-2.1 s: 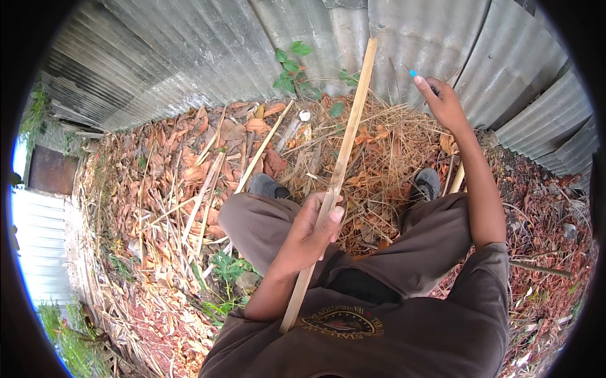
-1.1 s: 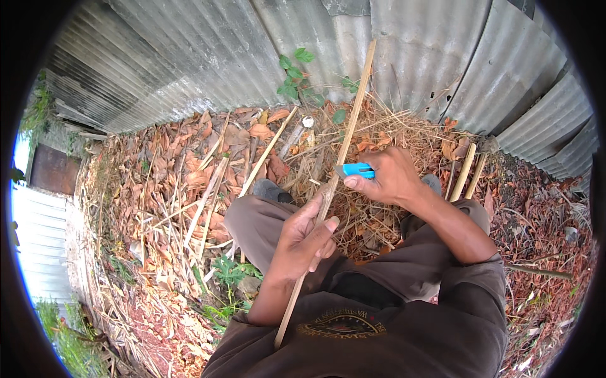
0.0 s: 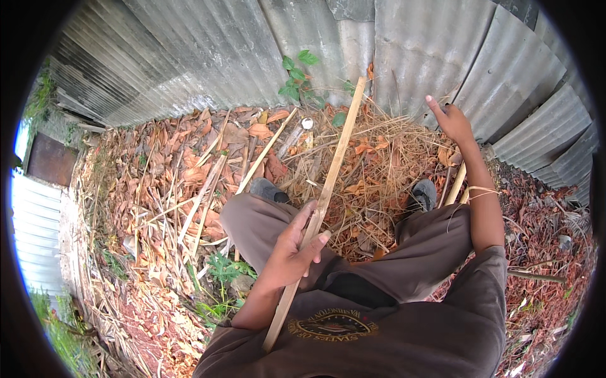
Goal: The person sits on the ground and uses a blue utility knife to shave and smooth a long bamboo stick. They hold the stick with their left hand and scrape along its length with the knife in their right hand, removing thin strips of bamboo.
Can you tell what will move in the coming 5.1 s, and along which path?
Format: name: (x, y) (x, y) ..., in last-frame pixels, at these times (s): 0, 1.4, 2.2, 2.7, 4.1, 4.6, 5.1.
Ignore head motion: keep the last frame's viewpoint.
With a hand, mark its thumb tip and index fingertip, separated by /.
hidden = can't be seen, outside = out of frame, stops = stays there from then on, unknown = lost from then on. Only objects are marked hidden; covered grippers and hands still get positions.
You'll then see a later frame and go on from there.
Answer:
long bamboo stick: (324, 203) (323, 192) (320, 184) (338, 177) (322, 188) (319, 192) (336, 207)
blue utility knife: hidden (352, 155) (411, 87) (362, 159) (364, 146) (352, 137) (407, 89)
left hand: (327, 235)/(315, 204) (326, 221)/(322, 192) (328, 211)/(323, 188) (337, 209)/(335, 185) (316, 214)/(317, 192) (326, 219)/(317, 192) (330, 248)/(329, 215)
right hand: (427, 98)/(444, 125) (339, 166)/(365, 162) (411, 88)/(428, 114) (351, 171)/(380, 158) (350, 156)/(381, 157) (337, 147)/(366, 149) (387, 82)/(407, 103)

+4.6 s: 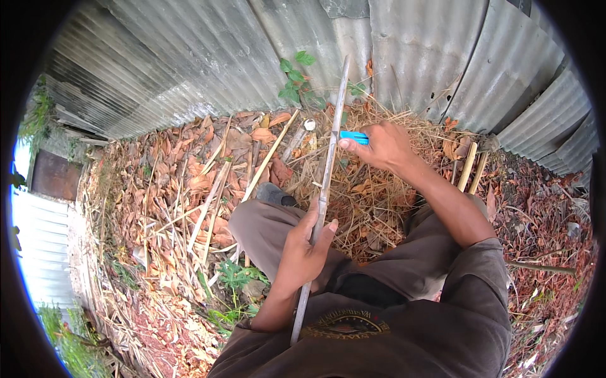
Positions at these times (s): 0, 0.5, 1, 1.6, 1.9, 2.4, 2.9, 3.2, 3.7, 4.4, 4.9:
long bamboo stick: (324, 197) (343, 211) (328, 198) (334, 202) (335, 205) (338, 207) (347, 211) (370, 213) (332, 183) (329, 185) (375, 222)
blue utility knife: (354, 138) (406, 84) (368, 160) (362, 157) (358, 187) (368, 157) (411, 82) (450, 87) (353, 165) (352, 150) (358, 157)
left hand: (332, 224)/(322, 197) (339, 253)/(336, 220) (325, 225)/(333, 205) (339, 243)/(332, 215) (337, 246)/(330, 214) (340, 248)/(334, 218) (343, 247)/(341, 214) (339, 265)/(344, 234) (327, 219)/(334, 198) (328, 224)/(332, 200) (344, 275)/(357, 251)
right hand: (339, 149)/(369, 149) (386, 79)/(408, 99) (357, 173)/(384, 165) (351, 167)/(379, 165) (345, 203)/(371, 186) (355, 167)/(383, 166) (394, 79)/(418, 96) (436, 77)/(452, 98) (342, 182)/(375, 169) (340, 163)/(370, 147) (438, 67)/(449, 94)

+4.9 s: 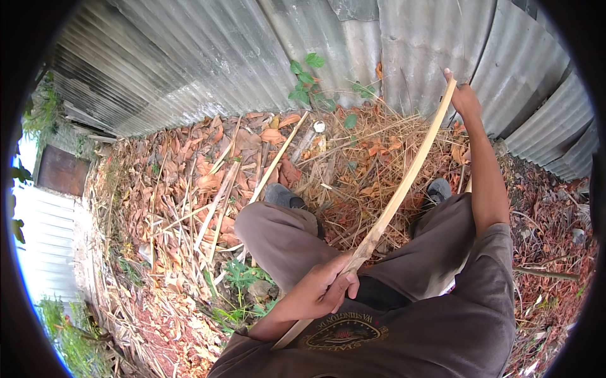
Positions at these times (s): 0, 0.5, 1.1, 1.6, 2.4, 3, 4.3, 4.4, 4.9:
long bamboo stick: (383, 224) (342, 185) (352, 193) (349, 198) (350, 193) (350, 198) (340, 190) stops
blue utility knife: (367, 160) (374, 168) (382, 130) (379, 135) (372, 173) (377, 144) (368, 177) (364, 173) (366, 155)
left hand: (352, 276)/(364, 253) (338, 223)/(343, 199) (345, 233)/(348, 205) (342, 239)/(345, 208) (340, 244)/(342, 212) (343, 251)/(342, 217) (335, 230)/(343, 213) (337, 231)/(344, 215) (330, 229)/(343, 214)
right hand: (446, 71)/(456, 99) (363, 182)/(390, 168) (366, 138)/(397, 139) (365, 144)/(389, 142) (359, 187)/(388, 176) (362, 154)/(394, 154) (358, 192)/(382, 179) (356, 190)/(383, 175) (352, 166)/(380, 159)

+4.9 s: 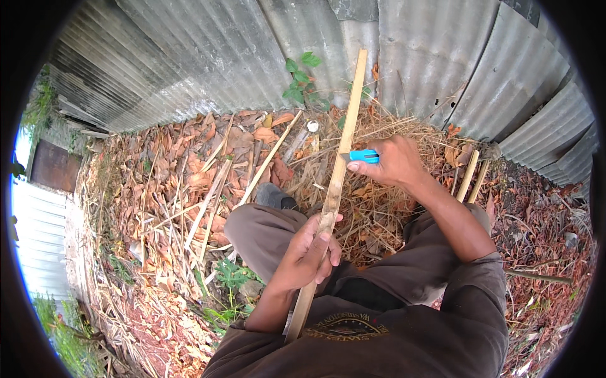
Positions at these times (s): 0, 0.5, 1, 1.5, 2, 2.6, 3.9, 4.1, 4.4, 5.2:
long bamboo stick: (334, 192) (333, 200) (347, 180) (383, 201) (356, 159) (357, 168) (366, 155) (358, 165) (348, 181) (381, 175)
blue utility knife: (363, 156) (366, 162) (370, 170) (445, 88) (385, 162) (386, 131) (408, 116) (406, 94) (397, 71) (426, 120)
left hand: (325, 231)/(338, 215) (319, 245)/(334, 232) (341, 227)/(349, 228) (361, 248)/(367, 251) (344, 199)/(349, 212) (353, 216)/(350, 222) (354, 218)/(349, 225) (350, 236)/(341, 235) (342, 249)/(334, 245) (362, 239)/(358, 249)
right hand: (348, 167)/(376, 160) (438, 83)/(449, 112) (356, 190)/(386, 173) (426, 76)/(442, 104) (373, 174)/(399, 166) (371, 146)/(401, 137) (396, 122)/(414, 128) (394, 96)/(414, 105) (392, 66)/(408, 86) (413, 126)/(431, 130)

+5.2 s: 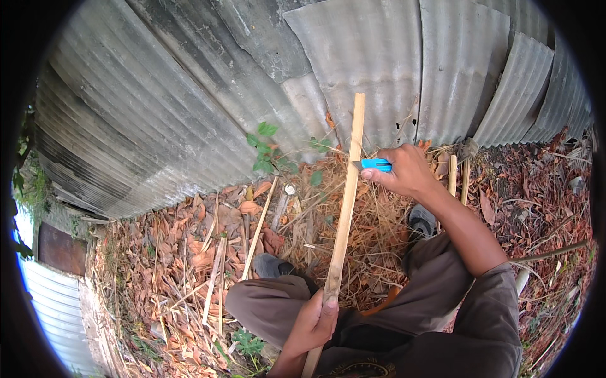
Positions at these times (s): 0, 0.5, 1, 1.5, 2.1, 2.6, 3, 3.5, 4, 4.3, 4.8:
long bamboo stick: (342, 236) (325, 260) (306, 238) (319, 241) (301, 232) (327, 243) (315, 245) (323, 255) (315, 233) (331, 242) (326, 262)
blue utility knife: (375, 164) (433, 115) (332, 215) (342, 169) (355, 181) (352, 160) (338, 198) (408, 113) (342, 223) (354, 178) (353, 162)
left hand: (336, 300)/(338, 307) (321, 316)/(325, 319) (314, 284)/(319, 288) (329, 288)/(326, 288) (312, 271)/(316, 277) (331, 285)/(335, 289) (317, 288)/(326, 294) (322, 291)/(329, 298) (315, 262)/(326, 271) (337, 278)/(342, 283) (333, 298)/(338, 299)
right hand: (360, 178)/(385, 170) (433, 111)/(444, 133) (322, 233)/(351, 209) (329, 188)/(353, 164) (341, 198)/(372, 186) (338, 176)/(366, 163) (325, 219)/(357, 200) (410, 107)/(422, 131) (337, 244)/(359, 216) (342, 193)/(369, 177) (339, 174)/(366, 163)

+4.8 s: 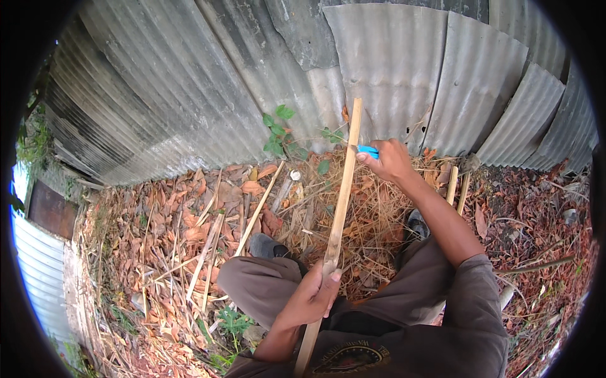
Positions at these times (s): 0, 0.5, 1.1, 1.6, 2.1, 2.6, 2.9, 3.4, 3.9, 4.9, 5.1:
long bamboo stick: (335, 236) (368, 252) (322, 200) (351, 221) (327, 214) (333, 206) (345, 225) (329, 215) (344, 221) (334, 216) (333, 221)
blue utility knife: (367, 151) (411, 117) (357, 185) (384, 129) (408, 108) (359, 161) (384, 120) (390, 144) (371, 144) (361, 190) (362, 180)
left hand: (338, 272)/(341, 275) (335, 302)/(340, 304) (322, 226)/(333, 219) (350, 256)/(358, 252) (323, 249)/(337, 246) (336, 242)/(344, 242) (345, 266)/(352, 265) (327, 248)/(336, 235) (343, 263)/(351, 250) (326, 254)/(343, 242) (325, 260)/(343, 251)
right hand: (355, 159)/(378, 155) (413, 112)/(423, 127) (346, 197)/(369, 188) (372, 132)/(393, 139) (408, 109)/(423, 136) (346, 174)/(374, 167) (369, 120)/(391, 134) (378, 147)/(399, 160) (358, 153)/(386, 151) (353, 196)/(375, 183) (346, 195)/(368, 183)

